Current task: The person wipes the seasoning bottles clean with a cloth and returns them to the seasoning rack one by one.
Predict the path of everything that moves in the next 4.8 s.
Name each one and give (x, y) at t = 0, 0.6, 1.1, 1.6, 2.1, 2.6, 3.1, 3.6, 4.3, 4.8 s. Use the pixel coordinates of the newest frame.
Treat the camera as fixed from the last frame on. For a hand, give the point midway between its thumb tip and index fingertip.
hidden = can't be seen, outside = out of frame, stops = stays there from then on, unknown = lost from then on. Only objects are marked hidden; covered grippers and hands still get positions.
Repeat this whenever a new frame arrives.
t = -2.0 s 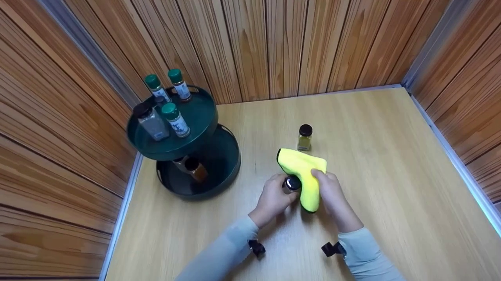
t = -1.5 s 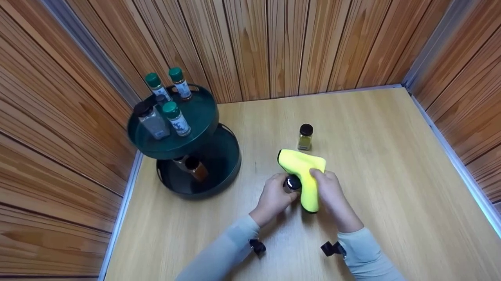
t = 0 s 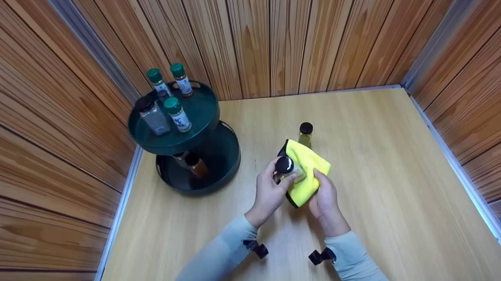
black-capped jar of pale seasoning: (290, 169) (287, 162) (288, 164) (280, 161) (279, 163) (271, 162) (255, 160) (238, 156) (227, 150) (222, 147)
left hand: (296, 166) (292, 161) (294, 162) (284, 160) (285, 163) (274, 160) (260, 159) (243, 154) (231, 146) (226, 143)

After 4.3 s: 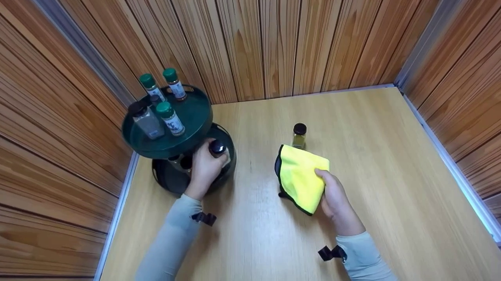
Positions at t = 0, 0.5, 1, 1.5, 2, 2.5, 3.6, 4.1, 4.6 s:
yellow cloth with black trim: (301, 177) (302, 177) (302, 176) (304, 177) (305, 177) (305, 177) (315, 178) (320, 178) (326, 178)
black-capped jar of pale seasoning: (220, 152) (215, 149) (213, 149) (212, 149) (211, 150) stops
left hand: (225, 148) (220, 146) (218, 145) (218, 147) (216, 145) (211, 143) (237, 137) (266, 139) (282, 138)
right hand: (315, 170) (316, 170) (315, 169) (318, 169) (318, 169) (319, 170) (328, 172) (334, 172) (341, 171)

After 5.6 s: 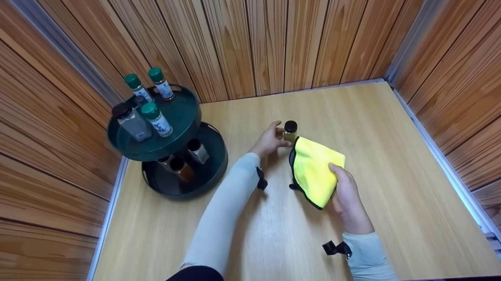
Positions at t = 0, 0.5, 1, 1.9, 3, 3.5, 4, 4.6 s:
yellow cloth with black trim: (315, 170) (315, 168) (316, 166) (316, 164) (306, 160) (299, 162) (283, 165) (268, 174)
black-capped jar of yellow-green seasoning: (290, 132) (290, 133) (286, 127) (269, 137) (272, 174) (273, 179) (273, 179) hidden
left hand: (290, 133) (295, 136) (292, 131) (275, 140) (279, 177) stops
right hand: (330, 164) (330, 162) (331, 159) (331, 156) (318, 155) (309, 159) (289, 165) (279, 181)

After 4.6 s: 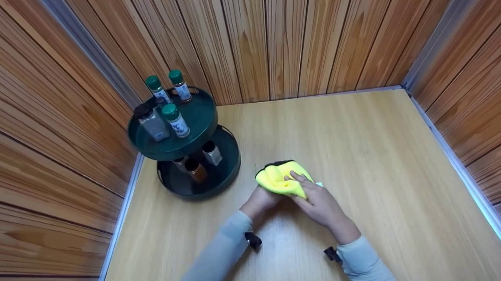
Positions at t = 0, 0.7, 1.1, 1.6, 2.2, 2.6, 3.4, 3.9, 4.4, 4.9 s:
yellow cloth with black trim: (282, 178) (282, 180) (281, 172) (288, 175) (302, 169) (301, 176) (301, 176) (307, 172) (315, 170) (312, 170)
right hand: (292, 185) (292, 189) (287, 175) (298, 185) (312, 172) (309, 178) (309, 178) (318, 172) (326, 170) (325, 170)

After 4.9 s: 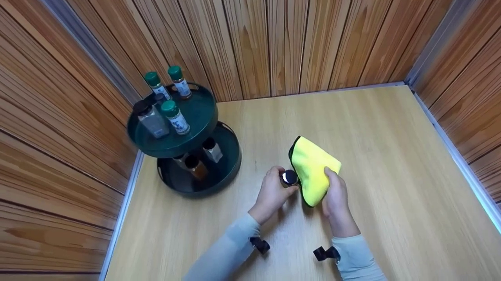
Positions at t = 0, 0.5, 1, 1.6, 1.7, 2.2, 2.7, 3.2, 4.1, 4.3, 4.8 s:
yellow cloth with black trim: (313, 168) (303, 165) (302, 166) (303, 166) (303, 165) (303, 172) (308, 167) (312, 166) (312, 164) (311, 164) (302, 173)
right hand: (326, 168) (314, 171) (312, 169) (313, 167) (314, 167) (312, 173) (321, 168) (326, 166) (326, 165) (325, 165) (311, 175)

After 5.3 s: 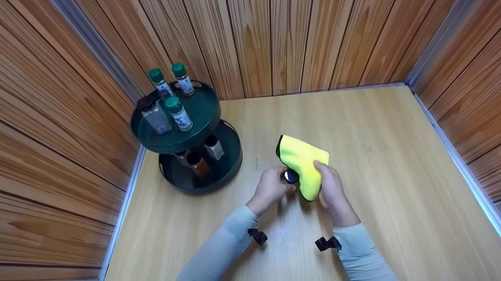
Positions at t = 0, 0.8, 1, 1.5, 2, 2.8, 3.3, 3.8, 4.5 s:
yellow cloth with black trim: (304, 162) (305, 170) (305, 172) (306, 170) (312, 167) (314, 165) (313, 165) (299, 167) (303, 165)
right hand: (314, 164) (314, 172) (313, 174) (315, 172) (323, 166) (325, 167) (322, 169) (306, 172) (312, 168)

